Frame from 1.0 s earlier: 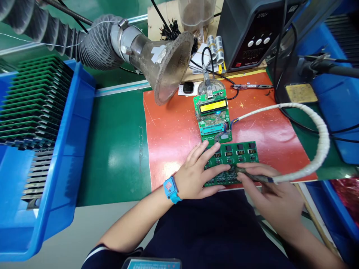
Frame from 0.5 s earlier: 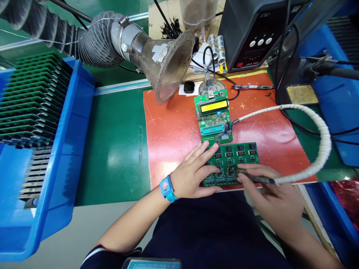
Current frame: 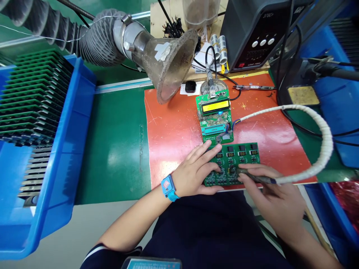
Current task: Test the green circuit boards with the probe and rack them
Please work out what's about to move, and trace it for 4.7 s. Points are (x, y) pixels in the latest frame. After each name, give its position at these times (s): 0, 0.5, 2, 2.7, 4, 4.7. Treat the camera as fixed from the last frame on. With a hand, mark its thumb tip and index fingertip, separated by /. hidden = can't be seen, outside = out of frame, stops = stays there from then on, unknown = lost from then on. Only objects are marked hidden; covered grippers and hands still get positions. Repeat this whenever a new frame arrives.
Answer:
test probe with white wrapped cable: (261, 179) (263, 176) (249, 180) stops
left hand: (224, 191)/(217, 171) (222, 198)/(216, 164) (220, 196)/(216, 154) (212, 197)/(210, 171) (213, 197)/(212, 153) (212, 195)/(212, 152)
right hand: (242, 177)/(248, 176) (245, 176)/(250, 172) (232, 177)/(233, 174) (233, 178)/(234, 175) stops

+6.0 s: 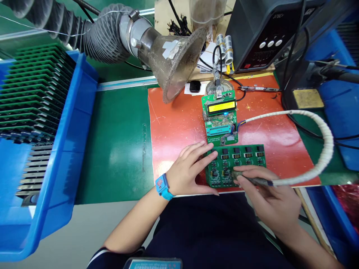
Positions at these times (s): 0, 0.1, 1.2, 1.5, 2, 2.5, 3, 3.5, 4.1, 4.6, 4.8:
test probe with white wrapped cable: (259, 181) (259, 181) (259, 181) (258, 181) (263, 181) (245, 180) stops
left hand: (219, 197)/(219, 153) (218, 196)/(219, 158) (218, 200)/(213, 172) stops
right hand: (241, 179)/(244, 176) (241, 179)/(243, 176) (241, 180)/(243, 176) (241, 179)/(243, 176) (243, 179)/(246, 176) (228, 178)/(230, 176) stops

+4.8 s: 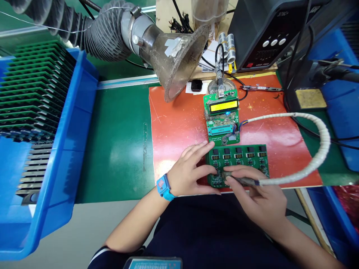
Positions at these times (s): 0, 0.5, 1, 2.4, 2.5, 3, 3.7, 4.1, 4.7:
test probe with white wrapped cable: (247, 181) (247, 182) (247, 182) (296, 171) (293, 172) stops
left hand: (220, 198)/(215, 171) (223, 198)/(220, 148) (227, 198)/(222, 146) (205, 186)/(212, 163) (213, 194)/(219, 170) (215, 193)/(216, 170) (214, 193)/(215, 169) (215, 194)/(216, 173) (215, 194)/(213, 173)
right hand: (230, 178)/(231, 176) (230, 179)/(232, 176) (229, 179)/(232, 177) (277, 170)/(279, 166) (272, 172)/(274, 166) (270, 173)/(275, 170) stops

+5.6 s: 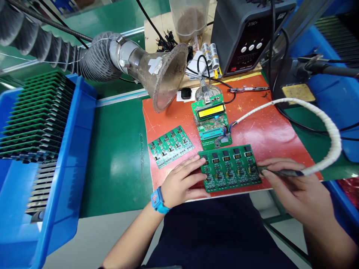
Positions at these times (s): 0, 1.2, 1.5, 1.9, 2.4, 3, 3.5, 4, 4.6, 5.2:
test probe with white wrapped cable: (284, 173) (275, 176) (272, 176) (269, 175) (271, 177) (271, 177) (271, 177) (271, 176) (272, 176) (274, 175)
left hand: (210, 199)/(206, 177) (211, 197)/(206, 176) (211, 198)/(206, 176) (211, 198)/(205, 176) (211, 198)/(205, 176) (211, 198)/(206, 176) (210, 198)/(205, 176) (209, 192)/(217, 175) (211, 194)/(213, 170) (213, 196)/(212, 166)
right hand: (264, 174)/(267, 170) (256, 176)/(258, 173) (255, 176)/(255, 173) (253, 174)/(253, 172) (253, 175)/(255, 174) (255, 176)/(255, 174) stops

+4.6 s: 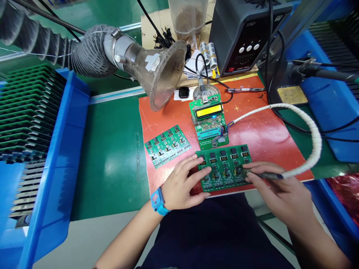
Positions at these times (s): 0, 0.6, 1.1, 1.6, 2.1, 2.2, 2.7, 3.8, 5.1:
test probe with white wrapped cable: (267, 176) (269, 174) (259, 177) (253, 177) (257, 175) (257, 175) (256, 178) stops
right hand: (249, 175)/(250, 172) (252, 175)/(251, 172) (244, 178)/(245, 176) (239, 176)/(240, 174) (241, 177)/(242, 173) (242, 177)/(242, 175) (240, 177)/(241, 175) stops

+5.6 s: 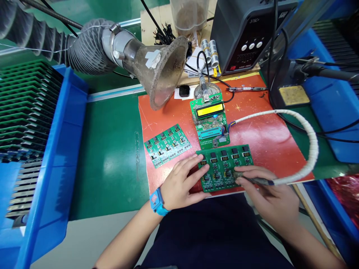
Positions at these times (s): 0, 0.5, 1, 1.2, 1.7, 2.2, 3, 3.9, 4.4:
test probe with white wrapped cable: (259, 181) (260, 180) (246, 181) stops
right hand: (241, 180)/(244, 178) (243, 178)/(245, 178) (231, 181)/(232, 178) (231, 182)/(232, 179) (228, 180)/(230, 179) stops

